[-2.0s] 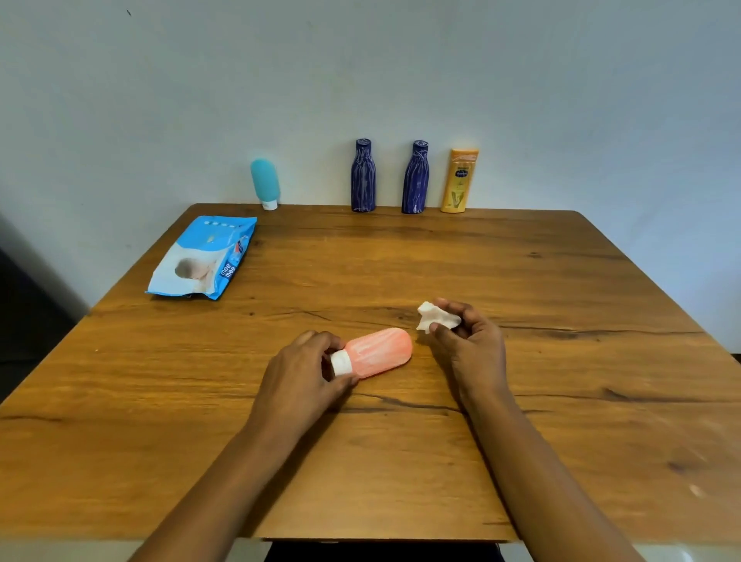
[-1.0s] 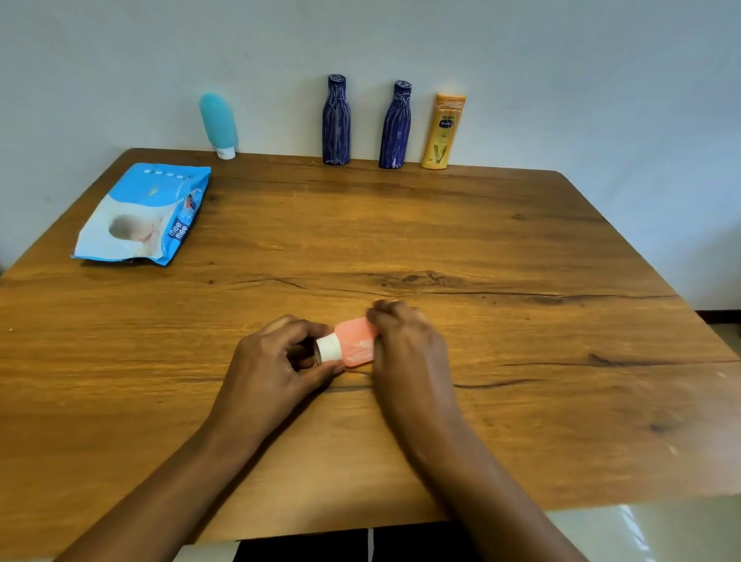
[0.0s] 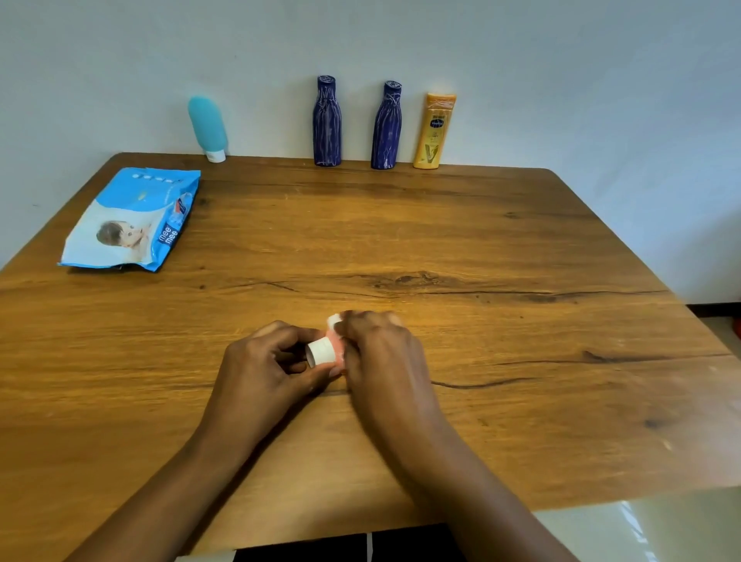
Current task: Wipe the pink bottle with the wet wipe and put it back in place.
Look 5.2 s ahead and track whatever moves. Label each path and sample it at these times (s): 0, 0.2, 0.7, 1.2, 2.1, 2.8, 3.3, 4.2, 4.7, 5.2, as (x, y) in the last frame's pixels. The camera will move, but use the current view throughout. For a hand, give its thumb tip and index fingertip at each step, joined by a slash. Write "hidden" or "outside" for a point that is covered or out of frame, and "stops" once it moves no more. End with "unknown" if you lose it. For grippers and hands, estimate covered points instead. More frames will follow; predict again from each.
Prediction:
pink bottle with white cap: (338, 346) (340, 347) (341, 348) (351, 337) (355, 338) (349, 339) (350, 335) (342, 327) (353, 303) (356, 303)
white wet wipe: (335, 320) (339, 324) hidden hidden hidden (353, 326) (384, 310) (362, 304) (368, 273) (390, 282)
left hand: (334, 371)/(326, 335) (335, 373)/(327, 335) (330, 378)/(326, 328) (329, 368)/(324, 328) (327, 359)/(323, 328) (329, 365)/(327, 327) (322, 360)/(315, 319) (317, 338)/(315, 324) (321, 337)/(324, 305) unknown
right hand: (340, 334)/(330, 314) (358, 336)/(344, 330) (357, 349)/(335, 324) (369, 361)/(357, 339) (394, 342)/(380, 318) (370, 348)/(353, 318) (398, 319)/(383, 295) (376, 323)/(365, 296) (395, 291)/(371, 260) unknown

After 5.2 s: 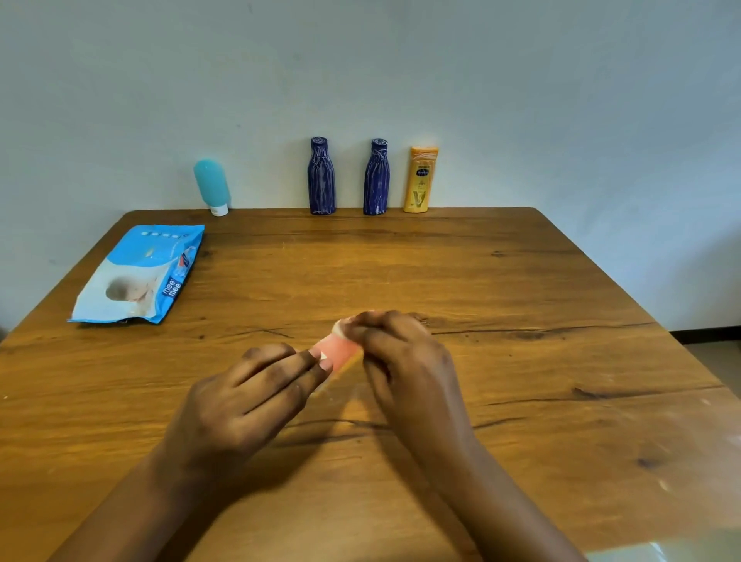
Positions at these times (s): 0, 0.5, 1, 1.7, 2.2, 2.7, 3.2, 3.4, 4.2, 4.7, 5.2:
pink bottle with white cap: (342, 353) (344, 354) (343, 340) (348, 340) (349, 366) (343, 375) (342, 377) (348, 374) (345, 371) (351, 363) (345, 372)
white wet wipe: (376, 330) (394, 335) (381, 306) (383, 355) (358, 346) (329, 358) (333, 359) (361, 346) (353, 355) (330, 374) (364, 348)

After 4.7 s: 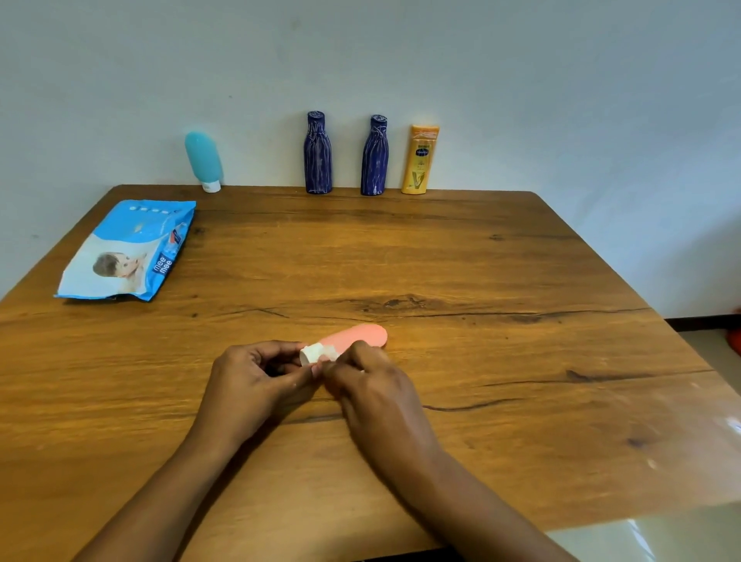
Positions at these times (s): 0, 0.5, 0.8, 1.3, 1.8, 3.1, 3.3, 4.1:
pink bottle with white cap: (347, 343) (342, 352) (342, 351) (333, 357) (329, 336) (327, 336) (337, 333) (315, 315)
white wet wipe: (326, 353) (361, 327) (364, 336) (330, 354) (362, 359) (357, 283) (356, 268) (341, 266)
left hand: (317, 371)/(311, 344) (318, 372)/(310, 341) (316, 374)/(310, 342) (317, 373)/(311, 339) (334, 333)/(321, 313) (325, 349)/(334, 306) (334, 334)/(337, 301) (326, 322)/(312, 277)
right hand: (333, 378)/(321, 361) (362, 323)/(352, 305) (365, 329)/(356, 310) (342, 340)/(320, 323) (370, 347)/(358, 328) (376, 287)/(360, 269) (371, 268)/(357, 247) (363, 279)/(345, 255)

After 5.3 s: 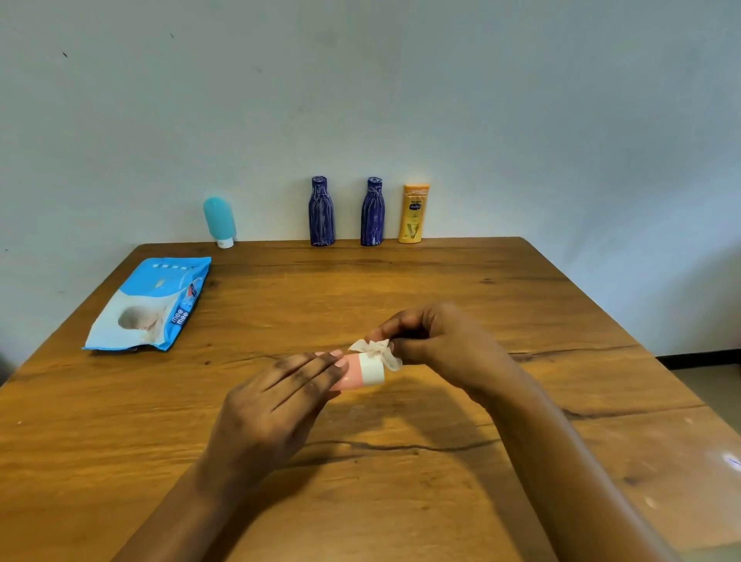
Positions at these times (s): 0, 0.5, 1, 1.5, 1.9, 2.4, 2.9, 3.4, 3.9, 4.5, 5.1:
pink bottle with white cap: (345, 372) (328, 363) (323, 356) (316, 350) (324, 347) (315, 340) (302, 342) (255, 245) (270, 217) (263, 201) (266, 216)
white wet wipe: (379, 352) (364, 330) (377, 346) (365, 315) (363, 298) (343, 311) (352, 287) (341, 273) (325, 269) stops
left hand: (333, 386)/(342, 355) (341, 373)/(333, 326) (322, 368)/(315, 337) (318, 349)/(308, 327) (334, 352)/(319, 324) (323, 350)/(312, 320) (298, 334)/(301, 315) (266, 238)/(252, 220) (284, 218)/(279, 218) (261, 206)/(258, 179) (262, 211)/(264, 193)
right hand: (388, 344)/(364, 336) (387, 341)/(372, 315) (385, 339)/(364, 321) (377, 311)/(356, 298) (376, 302)/(359, 283) (354, 316)/(338, 300) (364, 297)/(354, 273) (348, 276)/(345, 262) (334, 272)/(330, 256) stops

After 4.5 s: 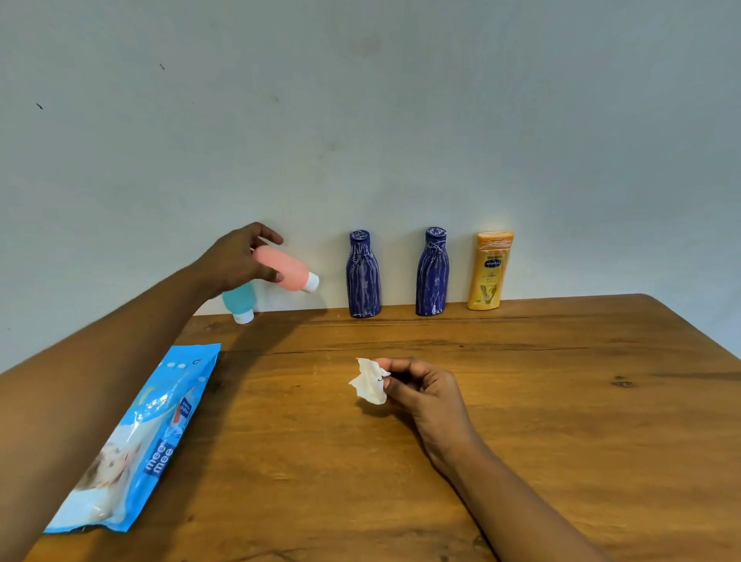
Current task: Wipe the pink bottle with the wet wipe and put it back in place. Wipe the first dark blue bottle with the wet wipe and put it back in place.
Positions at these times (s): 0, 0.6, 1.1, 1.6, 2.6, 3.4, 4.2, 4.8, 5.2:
pink bottle with white cap: (285, 269) (290, 286) stops
white wet wipe: (370, 381) (369, 382) (368, 383) (368, 383) (373, 378) (411, 431) outside outside outside
dark blue bottle: (362, 275) (362, 275) (362, 275) (362, 275) (362, 275) (374, 333) outside outside outside
left hand: (282, 277)/(280, 239) (286, 280)/(288, 257) (285, 281)/(281, 258) (285, 284)/(278, 258) (346, 239)/(376, 212) (336, 350)/(322, 322) outside outside outside
right hand: (381, 382)/(375, 360) (381, 383)/(374, 362) (380, 384)/(373, 362) (381, 383)/(375, 362) (383, 382)/(377, 360) (426, 440)/(419, 412) outside outside outside

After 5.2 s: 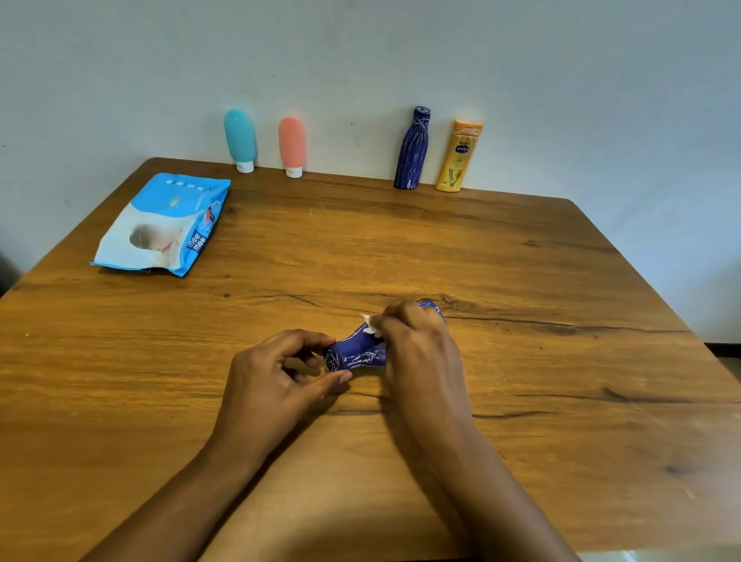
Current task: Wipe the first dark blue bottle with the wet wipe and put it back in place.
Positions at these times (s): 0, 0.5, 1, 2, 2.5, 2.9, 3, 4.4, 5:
white wet wipe: (370, 326) (349, 344) (405, 310) (377, 317) (365, 330) (368, 335) (344, 348) (355, 342) (431, 315)
right hand: (371, 371)/(368, 334) (368, 382)/(359, 344) (412, 341)/(401, 317) (397, 330)/(383, 305) (379, 334)/(365, 315) (378, 360)/(369, 331) (354, 379)/(346, 348) (370, 373)/(363, 337) (437, 328)/(427, 302)

